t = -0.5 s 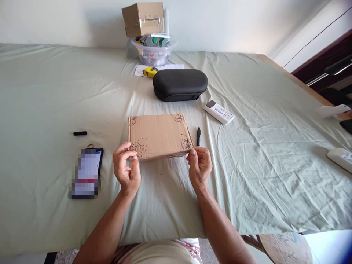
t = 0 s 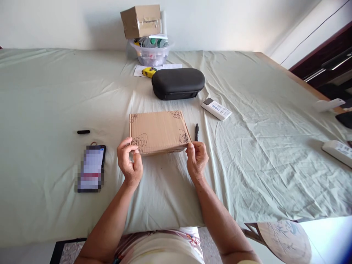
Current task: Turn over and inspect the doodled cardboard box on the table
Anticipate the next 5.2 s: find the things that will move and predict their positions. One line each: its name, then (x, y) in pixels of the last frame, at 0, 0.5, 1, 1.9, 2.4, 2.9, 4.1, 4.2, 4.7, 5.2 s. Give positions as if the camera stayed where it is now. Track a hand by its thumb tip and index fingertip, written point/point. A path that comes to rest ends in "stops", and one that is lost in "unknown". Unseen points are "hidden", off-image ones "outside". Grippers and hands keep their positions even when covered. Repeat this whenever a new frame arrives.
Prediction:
left hand: (134, 150)/(137, 148) (134, 147)/(136, 145) (134, 147)/(137, 145) (134, 148)/(136, 146) (134, 148)/(136, 146) (134, 148)/(137, 146) (136, 144)/(122, 133) (135, 143)/(126, 134) (137, 143)/(132, 138) (139, 143)/(134, 138)
right hand: (190, 143)/(188, 147) (187, 141)/(186, 144) (187, 141)/(186, 145) (187, 145)/(186, 148) (187, 144)/(186, 148) (189, 144)/(188, 148) (173, 146)/(181, 148) (171, 147)/(180, 149) (168, 150)/(179, 149) (169, 149)/(179, 146)

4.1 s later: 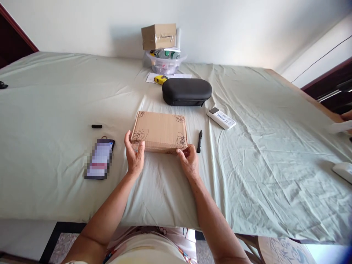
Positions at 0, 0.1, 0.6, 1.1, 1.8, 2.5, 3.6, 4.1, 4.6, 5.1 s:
doodled cardboard box: (159, 132) (160, 132) (163, 133) (165, 133) (166, 133) (176, 129) (170, 126) stops
left hand: (142, 141)/(131, 131) (141, 140)/(134, 132) (144, 140)/(139, 136) (145, 140)/(141, 136) (146, 141)/(140, 136) (144, 142)/(143, 132) (162, 155)/(152, 137) (159, 155)/(150, 134) stops
right hand: (176, 147)/(183, 151) (175, 148)/(183, 152) (171, 151)/(182, 153) (172, 150)/(182, 150) (174, 149)/(183, 151) (201, 150)/(210, 141) (169, 157)/(174, 152) (170, 157)/(173, 151) (190, 190)/(175, 184) (159, 208)/(162, 224)

